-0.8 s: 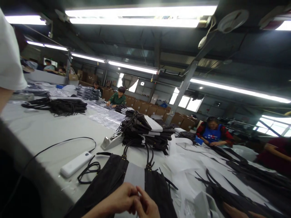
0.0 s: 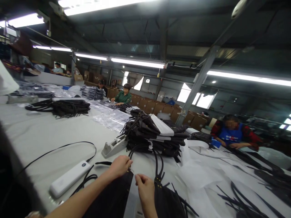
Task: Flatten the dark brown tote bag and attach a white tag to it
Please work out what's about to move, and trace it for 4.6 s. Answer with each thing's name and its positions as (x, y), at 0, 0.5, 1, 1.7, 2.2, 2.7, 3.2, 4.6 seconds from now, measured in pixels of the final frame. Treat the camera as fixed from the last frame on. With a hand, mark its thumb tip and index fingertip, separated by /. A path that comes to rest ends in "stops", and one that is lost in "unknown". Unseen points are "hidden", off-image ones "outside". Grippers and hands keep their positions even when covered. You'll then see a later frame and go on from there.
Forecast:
white tag with string: (140, 210) hidden hidden hidden (116, 179) (117, 178) (118, 179) (117, 176)
left hand: (132, 163)/(130, 168) (129, 167)/(126, 166) (128, 158)/(127, 165) (125, 163)/(121, 166) (122, 154)/(122, 159) (124, 161)/(124, 161) (122, 161)/(123, 163) (116, 154)/(116, 156)
right hand: (136, 175)/(134, 183) (134, 179)/(132, 182) (132, 168)/(131, 170) (125, 163)/(123, 165) (125, 159)/(122, 159) (124, 158)/(123, 161) (125, 159)/(123, 163) (125, 177)/(116, 175)

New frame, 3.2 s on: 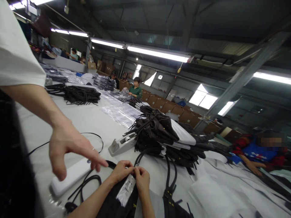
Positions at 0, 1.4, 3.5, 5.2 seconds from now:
white tag with string: (126, 190) (126, 188) outside outside
left hand: (133, 168)/(134, 171) (127, 159)/(126, 161) outside (123, 199)/(122, 201)
right hand: (136, 167)/(133, 170) (136, 191)/(126, 187) unknown

